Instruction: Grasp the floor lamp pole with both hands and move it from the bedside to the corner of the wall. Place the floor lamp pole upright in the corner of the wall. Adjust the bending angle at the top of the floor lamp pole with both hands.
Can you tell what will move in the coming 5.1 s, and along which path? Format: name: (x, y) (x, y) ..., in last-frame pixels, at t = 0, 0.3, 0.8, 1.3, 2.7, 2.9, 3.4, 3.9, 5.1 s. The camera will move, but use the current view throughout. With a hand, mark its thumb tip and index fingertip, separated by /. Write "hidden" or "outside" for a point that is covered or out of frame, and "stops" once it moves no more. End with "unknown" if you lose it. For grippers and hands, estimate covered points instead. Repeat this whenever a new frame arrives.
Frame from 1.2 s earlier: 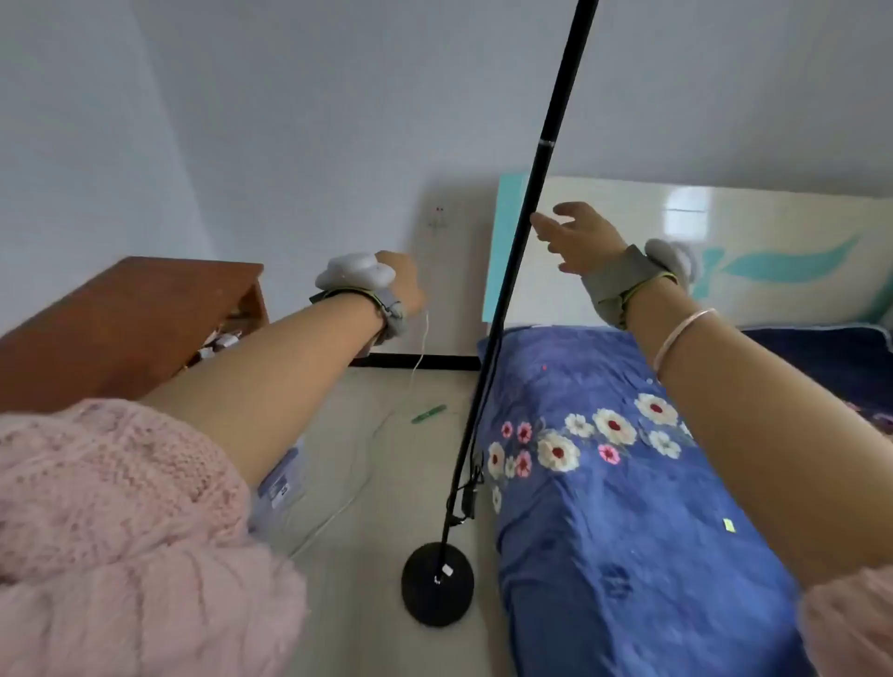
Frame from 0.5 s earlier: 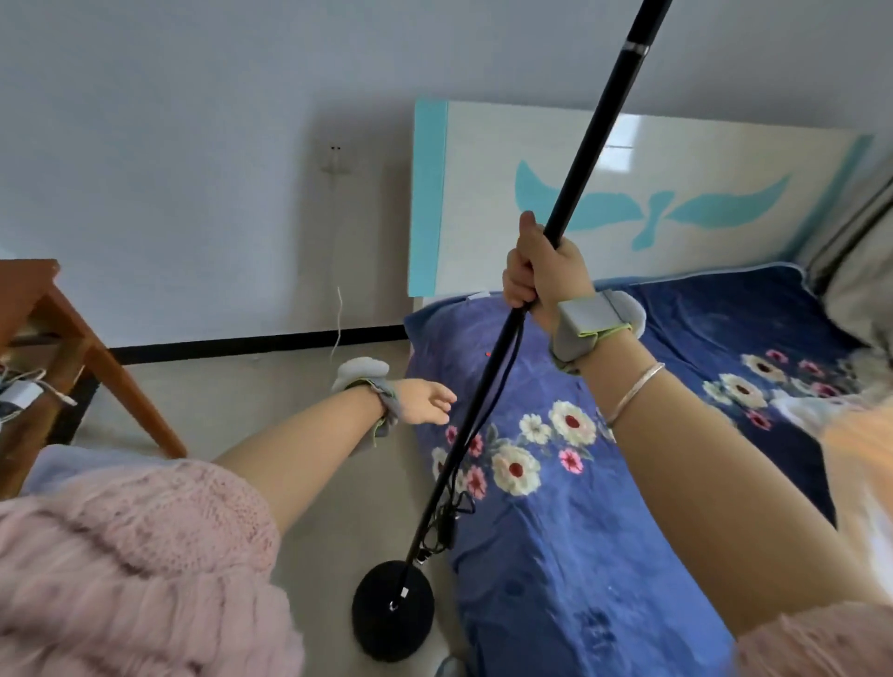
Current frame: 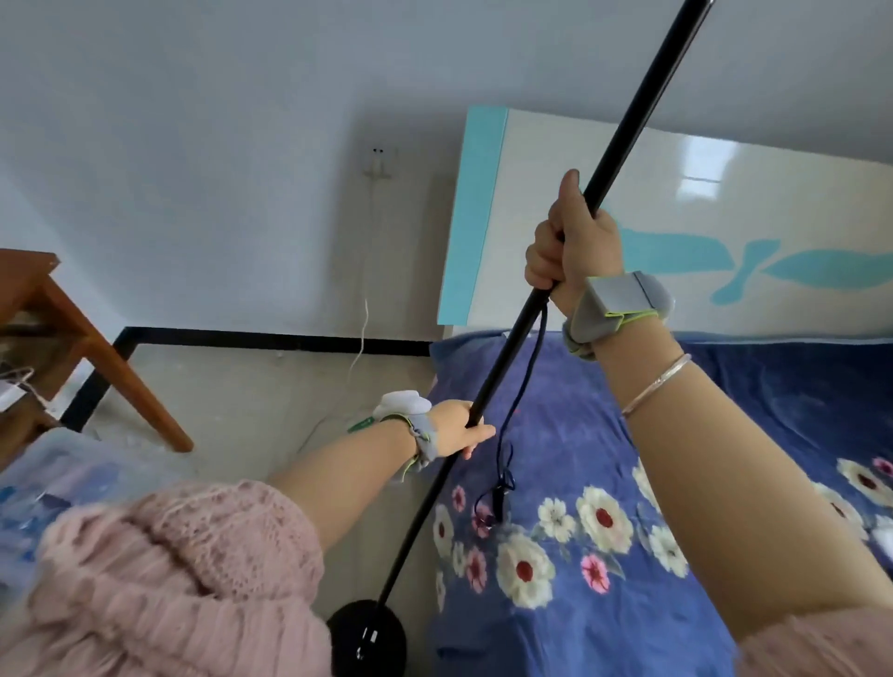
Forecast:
black floor lamp: (537, 300) (402, 170) (178, 38) outside outside outside outside outside outside
left hand: (493, 429)/(473, 447) (386, 313)/(367, 346) (206, 177)/(204, 176) outside outside outside outside outside outside
right hand: (565, 173)/(581, 232) (400, 24)/(406, 86) outside outside outside outside outside outside outside

